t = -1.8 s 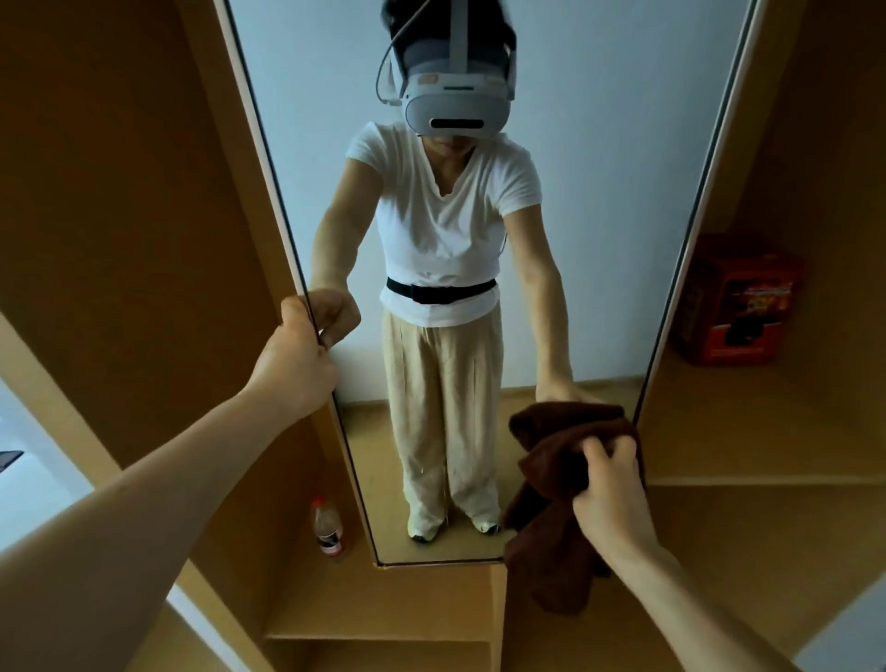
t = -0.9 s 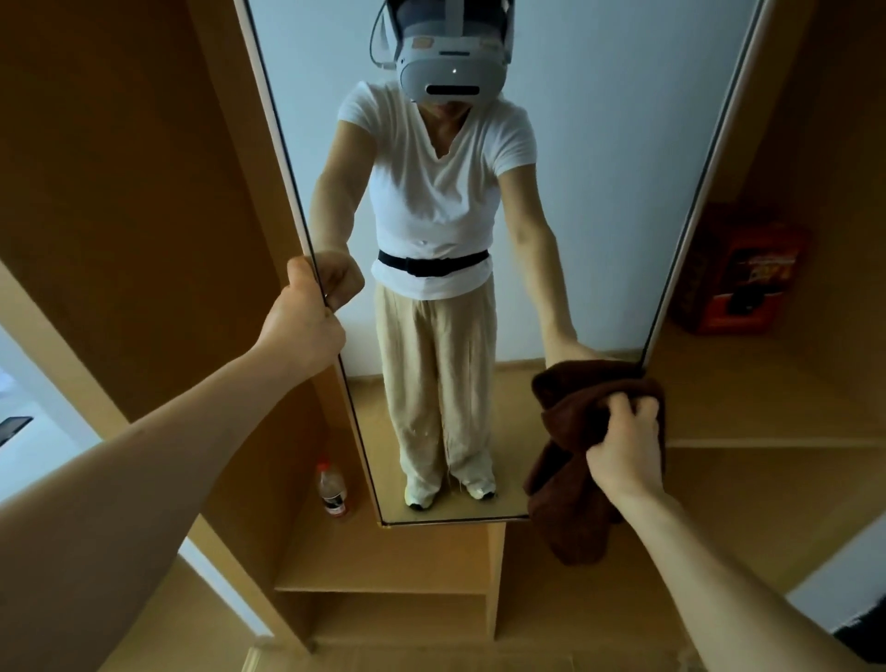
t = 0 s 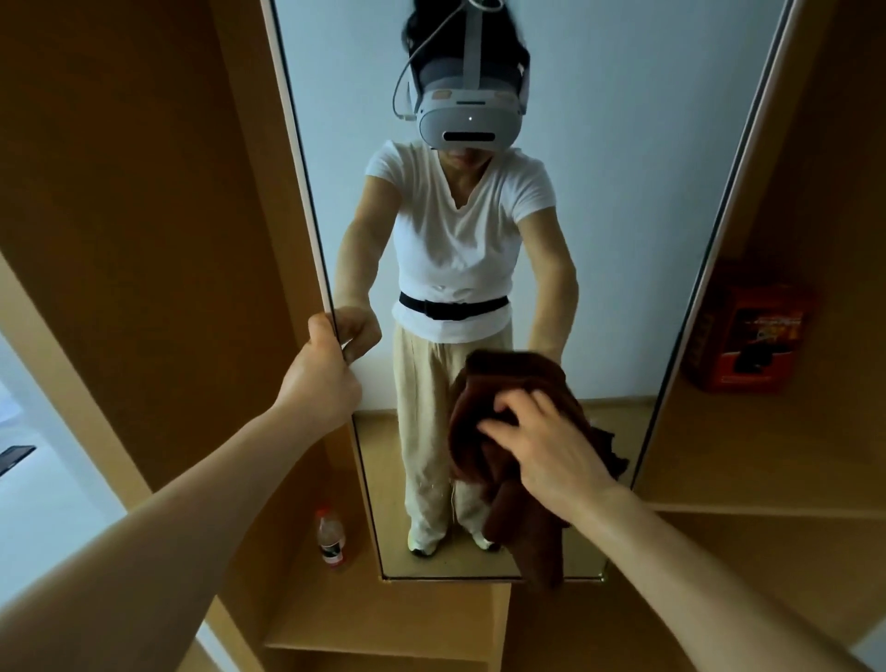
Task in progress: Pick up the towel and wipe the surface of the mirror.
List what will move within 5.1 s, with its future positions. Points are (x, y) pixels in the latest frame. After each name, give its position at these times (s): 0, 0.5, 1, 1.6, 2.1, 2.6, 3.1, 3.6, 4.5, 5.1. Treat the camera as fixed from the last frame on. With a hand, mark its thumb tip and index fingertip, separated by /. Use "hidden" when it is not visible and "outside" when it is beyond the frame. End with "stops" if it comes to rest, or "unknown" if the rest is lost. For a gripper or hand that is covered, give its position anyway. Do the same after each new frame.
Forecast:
dark brown towel: (512, 464) (511, 317) (505, 393) (460, 372) (448, 411) (453, 526) (462, 557) (452, 521) (440, 567) (476, 493)
framed rectangular mirror: (512, 263) (512, 255) (521, 261) (519, 305) (505, 428) (495, 485) (499, 478) (501, 480) (501, 512) (500, 499)
left hand: (338, 365)/(333, 325) (337, 370)/(335, 323) (337, 369)/(338, 321) (339, 359)/(341, 318) (354, 443)/(370, 410) (356, 464)/(377, 452) (361, 463)/(375, 468) (361, 462)/(377, 458) (356, 469)/(369, 485) (355, 469)/(373, 478)
right hand: (521, 443)/(479, 417) (455, 300)/(451, 226) (486, 359)/(431, 333) (425, 341)/(371, 308) (413, 376)/(378, 349) (433, 485)/(385, 462) (434, 514)/(385, 507) (408, 491)/(383, 453) (399, 539)/(383, 502) (450, 475)/(430, 435)

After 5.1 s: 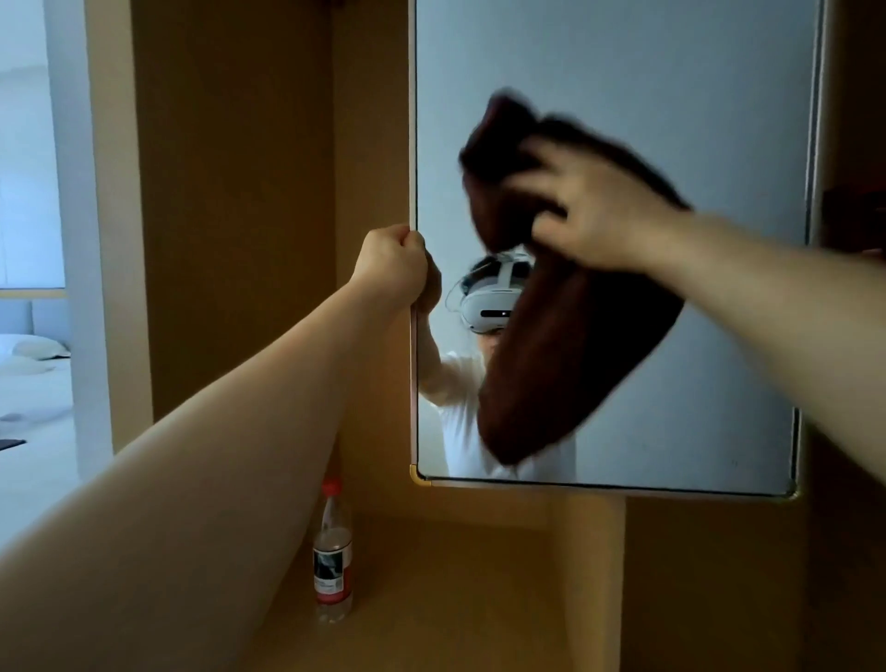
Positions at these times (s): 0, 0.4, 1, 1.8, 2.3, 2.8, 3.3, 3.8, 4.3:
dark brown towel: (568, 284) (608, 446) (630, 336) (650, 402) (704, 494) (711, 468) (744, 347) (738, 525) (771, 313)
framed rectangular mirror: (609, 247) (606, 253) (612, 244) (606, 260) (609, 245) (604, 253) (665, 266) stops
left hand: (405, 233)/(426, 257) (404, 231)/(426, 259) (407, 232)/(429, 257) (398, 269)/(403, 313) (401, 280)/(405, 312) (403, 288)/(410, 316) (712, 346)/(728, 250) (617, 469)/(618, 442) (715, 242)/(718, 179)
right hand: (534, 218)/(507, 179) (524, 392)/(491, 340) (592, 258)/(557, 211) (597, 331)/(570, 279) (635, 435)/(587, 401) (657, 400)/(628, 341) (700, 270)/(680, 214) (655, 489)/(625, 412) (782, 249)/(728, 195)

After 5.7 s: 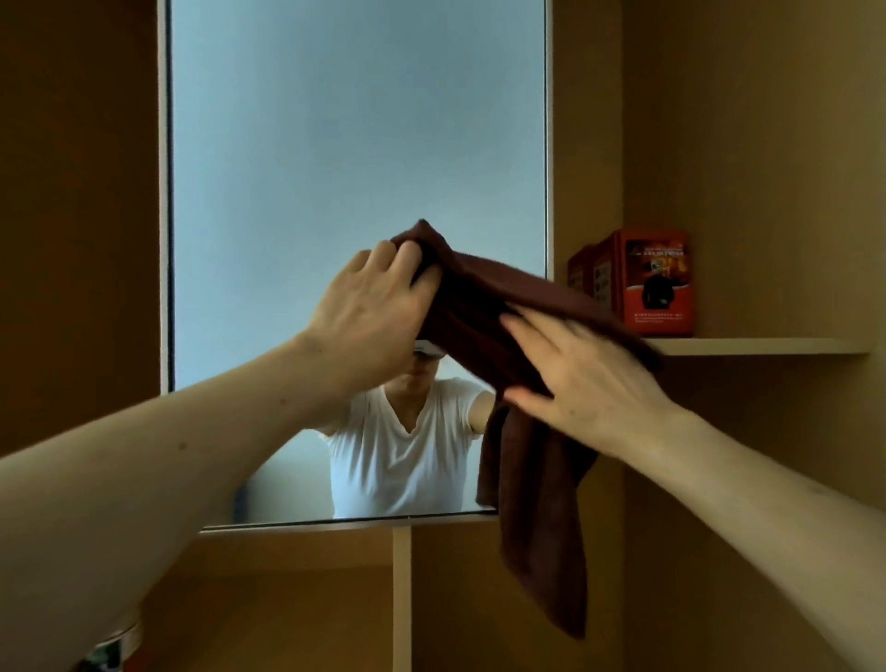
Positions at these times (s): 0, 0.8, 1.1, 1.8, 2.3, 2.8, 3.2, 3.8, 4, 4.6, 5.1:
dark brown towel: (526, 381) (498, 355) (501, 203) (448, 485) (487, 501) (417, 507) (506, 507) (495, 367) (491, 490) (492, 323) (467, 505)
left hand: (414, 314)/(422, 266) (417, 392)/(408, 337) (430, 220)/(424, 171) (367, 542)/(381, 466) (414, 560)/(426, 491) (334, 592)/(342, 526) (442, 573)/(445, 513) (441, 408)/(441, 349) (420, 542)/(429, 463) (435, 354)/(431, 301) (405, 550)/(420, 471)
right hand: (502, 387)/(501, 302) (530, 393)/(499, 329) (519, 233)/(493, 161) (482, 544)/(457, 471) (539, 561)/(507, 493) (460, 573)/(430, 505) (565, 583)/(525, 506) (533, 403)/(521, 355) (540, 537)/(521, 482) (527, 358)/(516, 307) (494, 560)/(493, 491)

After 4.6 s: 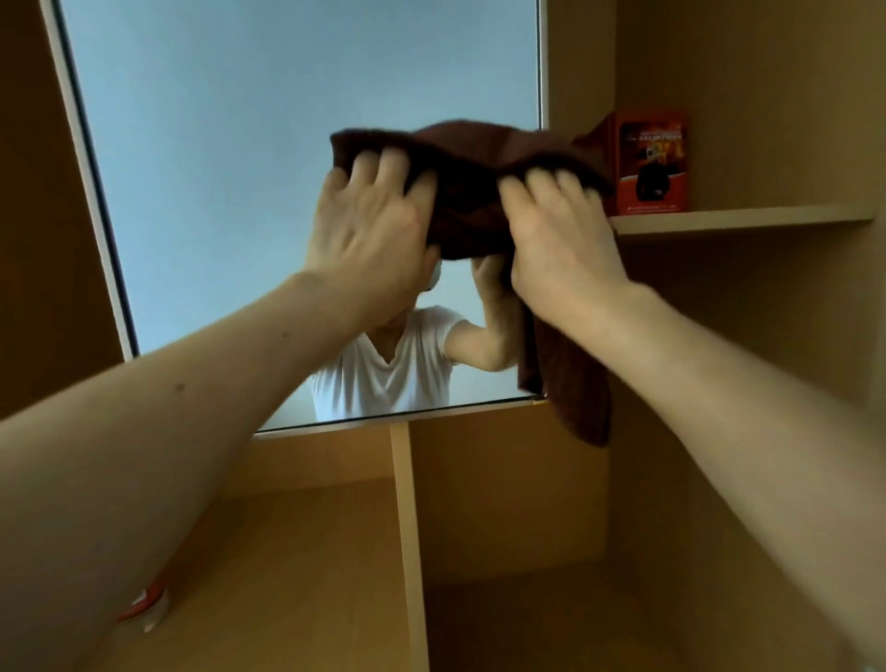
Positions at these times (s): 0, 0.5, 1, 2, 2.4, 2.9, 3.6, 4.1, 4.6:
dark brown towel: (482, 201) (465, 398) (420, 410) (301, 435) (356, 428) (434, 410) (464, 405) (487, 389) (487, 391)
framed rectangular mirror: (318, 211) (318, 211) (316, 199) (327, 198) (330, 175) (338, 162) (326, 158) (315, 150) (330, 160)
left hand: (420, 240)/(411, 180) (404, 443)/(413, 369) (351, 476)/(359, 399) (236, 494)/(248, 429) (299, 475)/(306, 416) (376, 438)/(385, 375) (428, 435)/(432, 367) (447, 418)/(448, 364) (445, 427)/(446, 364)
right hand: (522, 239)/(508, 182) (494, 447)/(490, 384) (444, 476)/(444, 411) (341, 440)/(288, 399) (398, 454)/(349, 405) (466, 440)/(421, 385) (503, 433)/(465, 382) (524, 426)/(485, 372) (520, 416)/(484, 368)

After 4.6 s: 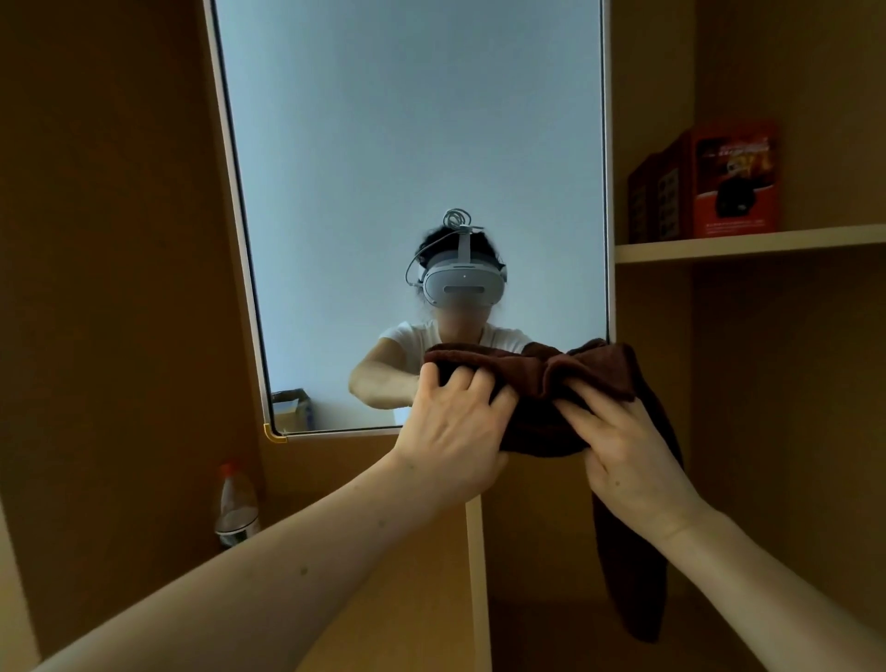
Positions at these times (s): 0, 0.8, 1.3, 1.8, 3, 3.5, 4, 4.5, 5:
dark brown towel: (551, 405) (557, 448) (553, 448) (550, 452) (538, 629) (473, 520) (390, 561) (417, 536) (363, 601)
framed rectangular mirror: (422, 215) (403, 206) (396, 198) (390, 206) (375, 288) stops
left hand: (511, 436)/(512, 379) (408, 434)/(413, 447) (403, 404)/(409, 417) (402, 403)/(415, 414) (437, 502)/(449, 523) (462, 499)/(479, 512) (373, 456)/(397, 474) (342, 437)/(399, 495) (370, 426)/(394, 422)
right hand: (583, 430)/(548, 383) (578, 433)/(549, 394) (568, 422)/(540, 396) (563, 425)/(536, 399) (548, 547)/(516, 540) (465, 463)/(444, 468) (442, 591)/(410, 528) (491, 420)/(444, 426) (463, 444)/(443, 474)

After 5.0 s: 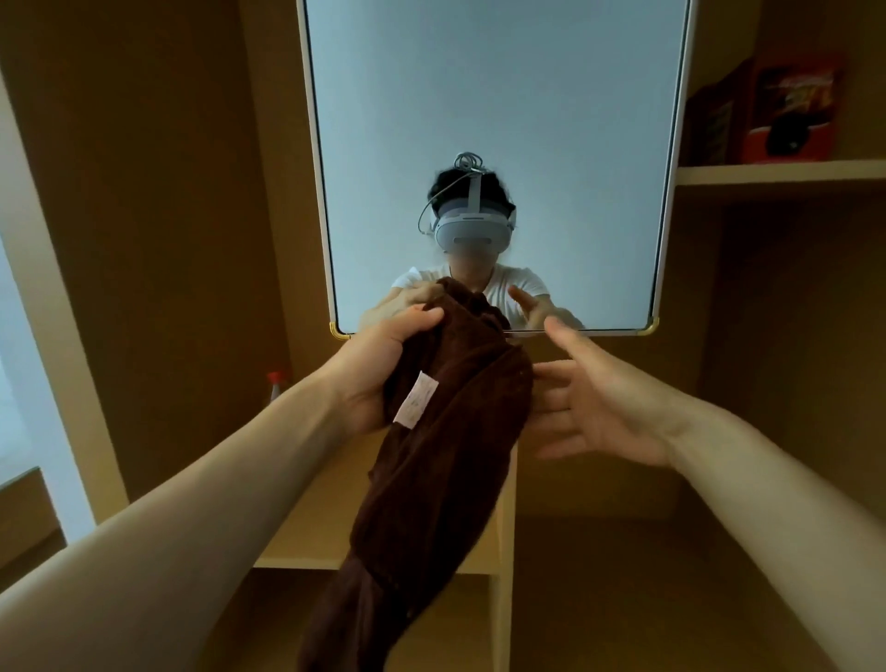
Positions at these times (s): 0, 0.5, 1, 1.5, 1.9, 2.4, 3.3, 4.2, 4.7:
dark brown towel: (436, 457) (446, 431) (416, 430) (384, 420) (376, 420) (412, 456) (463, 418) (403, 357) (398, 359)
left hand: (443, 318)/(463, 316) (400, 277)/(433, 301) (335, 262)/(363, 278) (373, 258)/(387, 269) (390, 264)/(354, 217) (416, 291)/(393, 237) (423, 178)/(435, 271) (365, 75)/(429, 111) (328, 97)/(385, 124)
right hand: (533, 329)/(501, 366) (516, 357)/(497, 313) (463, 361)/(445, 363) (364, 418)/(396, 360) (374, 339)/(383, 335) (401, 322)/(389, 316) (455, 240)/(465, 266) (487, 457)/(482, 466) (447, 353)/(418, 386)

